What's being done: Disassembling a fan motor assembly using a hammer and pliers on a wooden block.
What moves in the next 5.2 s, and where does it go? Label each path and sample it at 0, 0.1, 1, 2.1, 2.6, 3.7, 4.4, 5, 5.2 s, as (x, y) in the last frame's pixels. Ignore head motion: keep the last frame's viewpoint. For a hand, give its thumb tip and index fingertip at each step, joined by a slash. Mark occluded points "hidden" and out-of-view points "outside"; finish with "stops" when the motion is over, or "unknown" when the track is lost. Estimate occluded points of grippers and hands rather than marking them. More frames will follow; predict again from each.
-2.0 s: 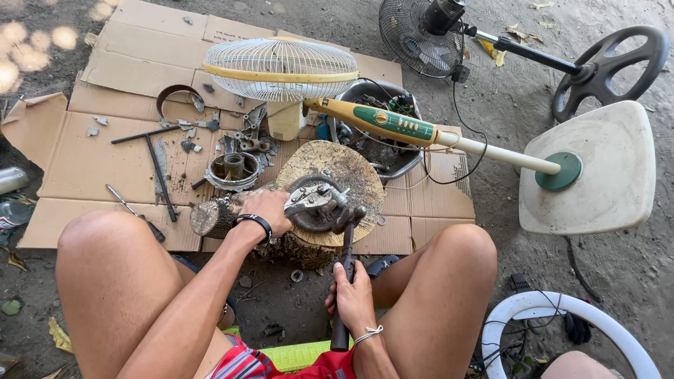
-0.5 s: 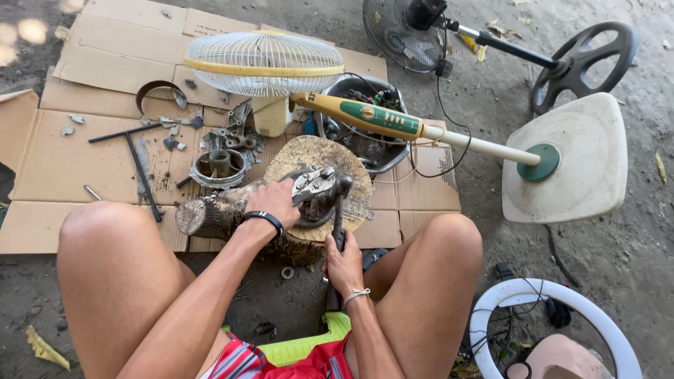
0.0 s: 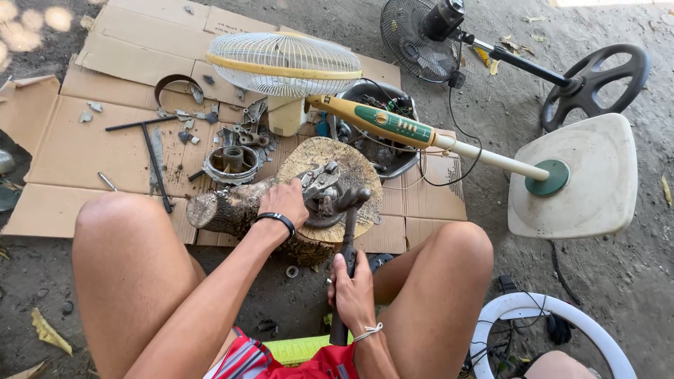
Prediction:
ball-peen hammer with black handle: (349, 251) (354, 245) (347, 252) (349, 252) (358, 253) (377, 260) (426, 218) (373, 246) (376, 241)
silver locking pliers: (312, 185) (315, 185) (310, 187) (317, 203) (319, 203) (321, 201) (323, 205) (319, 198) (319, 201)
silver and rusty metal valve fitting: (329, 199) (326, 202) (327, 197) (334, 190) (334, 190) (338, 187) stops
left hand: (294, 202)/(293, 197) (297, 205)/(295, 195) (288, 208)/(286, 198) (299, 223)/(295, 216) (306, 224)/(295, 219) (301, 224)/(301, 219) (309, 225)/(301, 220) (303, 220)/(296, 215) (304, 223)/(295, 219)
right hand: (337, 257)/(337, 260) (341, 252)/(343, 247) (338, 256)/(339, 261) (341, 252)/(340, 257) (348, 256)/(348, 258) (367, 268)/(366, 266) (409, 230)/(407, 224) (365, 250)/(363, 255) (364, 249)/(368, 253)

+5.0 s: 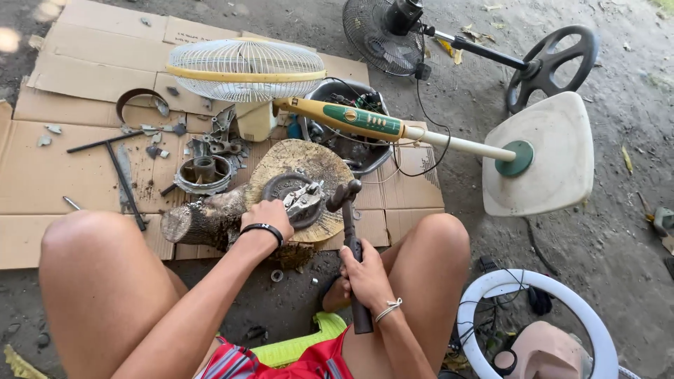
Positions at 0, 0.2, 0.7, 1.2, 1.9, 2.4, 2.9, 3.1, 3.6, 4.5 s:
ball-peen hammer with black handle: (353, 244) (354, 238) (341, 246) (350, 253) (330, 225) (327, 242) (340, 248) (339, 246) (372, 226) (335, 267)
silver locking pliers: (296, 201) (297, 204) (295, 209) (294, 201) (302, 183) (295, 197) (287, 205) (287, 203) (287, 205) (276, 199)
silver and rusty metal valve fitting: (315, 189) (315, 190) (309, 196) (322, 188) (319, 185) (313, 198) (306, 197) (306, 195) (302, 195) (375, 217)
left hand: (282, 225)/(275, 220) (283, 227)/(274, 225) (283, 241)/(270, 230) (278, 228)/(272, 226) (284, 202)/(282, 194) (276, 221)/(275, 208) (263, 221)/(272, 206) (265, 195)/(274, 203) (265, 200)/(264, 202) (254, 191)/(252, 197)
right hand: (345, 249)/(344, 254) (342, 248)/(347, 251) (334, 257)/(342, 267) (343, 254)/(343, 266) (321, 230)/(324, 241) (318, 245)/(318, 257) (331, 244)/(330, 253) (329, 246)/(329, 255) (346, 247)/(352, 245) (323, 269)/(325, 275)

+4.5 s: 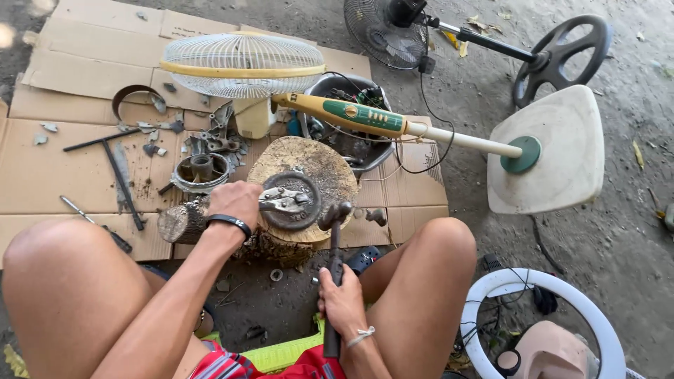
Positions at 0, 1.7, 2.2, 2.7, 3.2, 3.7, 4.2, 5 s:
ball-peen hammer with black handle: (335, 268) (310, 227) (310, 227) (310, 227) (311, 231) (325, 235) stops
silver locking pliers: (274, 199) hidden (217, 208) (241, 186) (269, 201) (271, 214) (268, 217) (267, 209)
silver and rusty metal valve fitting: (375, 217) (386, 213) (363, 186) (285, 229) (291, 222) stops
right hand: (322, 271)/(324, 278) (381, 218)/(393, 217) (360, 195)/(364, 195) (289, 240)/(294, 224) (304, 251)/(317, 253) (309, 246)/(314, 252) (312, 245)/(315, 251) (313, 248)/(315, 245)

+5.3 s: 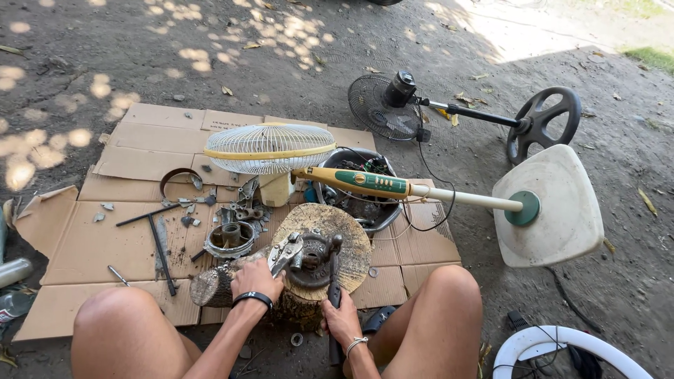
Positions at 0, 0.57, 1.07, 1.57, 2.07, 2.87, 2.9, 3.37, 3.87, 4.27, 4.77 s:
ball-peen hammer with black handle: (335, 288) (334, 288) (331, 290) (341, 291) (339, 297) (334, 294) (337, 294) (330, 307) (333, 300) (326, 288) (320, 285)
silver locking pliers: (282, 256) (291, 253) (291, 252) (290, 255) (283, 254) (278, 248) (280, 252) (275, 257) (287, 254) (270, 240) (272, 249)
left hand: (279, 278)/(263, 276) (282, 275)/(270, 269) (284, 269)/(271, 259) (281, 280)/(270, 273) (274, 282)/(264, 273) (272, 282)/(262, 272) (272, 281)/(261, 272) (270, 283)/(260, 271) (279, 281)/(272, 276) (267, 263)/(253, 257) (269, 271)/(256, 263)
right hand: (326, 304)/(327, 299) (323, 299)/(329, 306) (322, 300)/(325, 304) (326, 295)/(329, 302) (326, 302)/(329, 312) (325, 310)/(328, 316) (326, 307)/(328, 311) (322, 313)/(325, 322) (323, 311)/(327, 321) (317, 296)/(318, 306) (313, 297)/(319, 303)

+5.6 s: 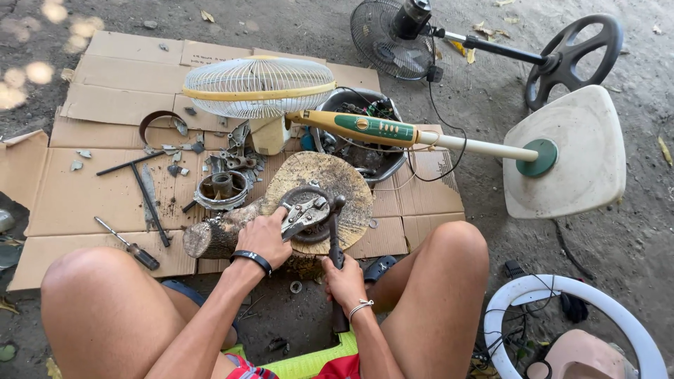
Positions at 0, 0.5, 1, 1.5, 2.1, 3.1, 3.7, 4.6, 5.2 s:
ball-peen hammer with black handle: (335, 253) (341, 253) (368, 253) (339, 289) (338, 280) (337, 283) (353, 266) (364, 252) (342, 253)
silver locking pliers: (300, 218) (304, 224) (299, 226) (294, 229) (290, 208) (287, 209) (288, 209) (292, 207) (293, 201)
silver and rusty metal valve fitting: (295, 216) (298, 214) (292, 214) (300, 222) (296, 193) (297, 195) (296, 193) (298, 193) (368, 244)
left hand: (284, 237)/(282, 223) (278, 237)/(281, 230) (278, 232)/(274, 232) (266, 234)/(265, 236) (264, 213)/(266, 211) (262, 199)/(263, 204) (262, 200)/(262, 208) (266, 206)/(264, 212) (271, 209)/(268, 214)
right hand: (325, 261)/(327, 271) (333, 258)/(332, 269) (347, 264)/(351, 266) (332, 299)/(333, 301) (326, 292)/(329, 294) (325, 295)/(328, 298) (336, 279)/(341, 283) (343, 268)/(350, 269) (336, 277)/(339, 277)

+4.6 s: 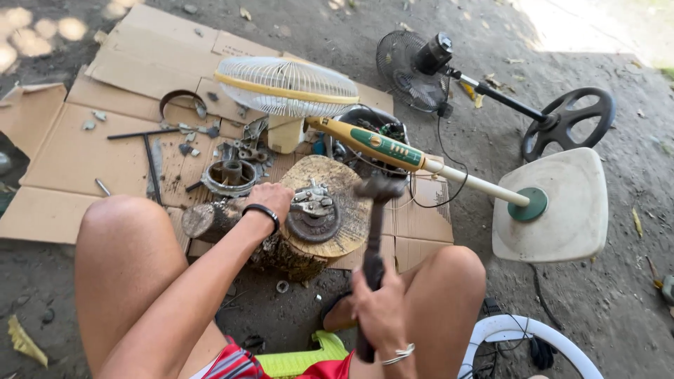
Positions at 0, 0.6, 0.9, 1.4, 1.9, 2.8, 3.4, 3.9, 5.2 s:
ball-peen hammer with black handle: (373, 258) (348, 257) (351, 260) (334, 254) (319, 269) stops
silver locking pliers: (304, 205) (305, 200) (300, 204) (286, 196) (286, 196) (282, 203) (309, 196) (303, 215) (306, 225)
silver and rusty metal valve fitting: (315, 193) (373, 252) (373, 252) (373, 252) (375, 256) (377, 260) (388, 218) (371, 250) (374, 248)
left hand: (280, 200)/(277, 205) (283, 204)/(279, 208) (277, 203)/(274, 207) (264, 209)/(258, 206) (265, 210)/(266, 198) (258, 211)/(261, 205) (330, 228)/(323, 216) (331, 262)/(312, 243) (330, 256)/(317, 240)
right hand: (353, 269)/(359, 271) (340, 278)/(343, 279) (343, 276)/(345, 277) (331, 270)/(338, 265) (368, 234)/(369, 237) (373, 258)/(376, 259) (375, 236)/(398, 197) (354, 273)/(385, 232) (356, 271)/(386, 228)

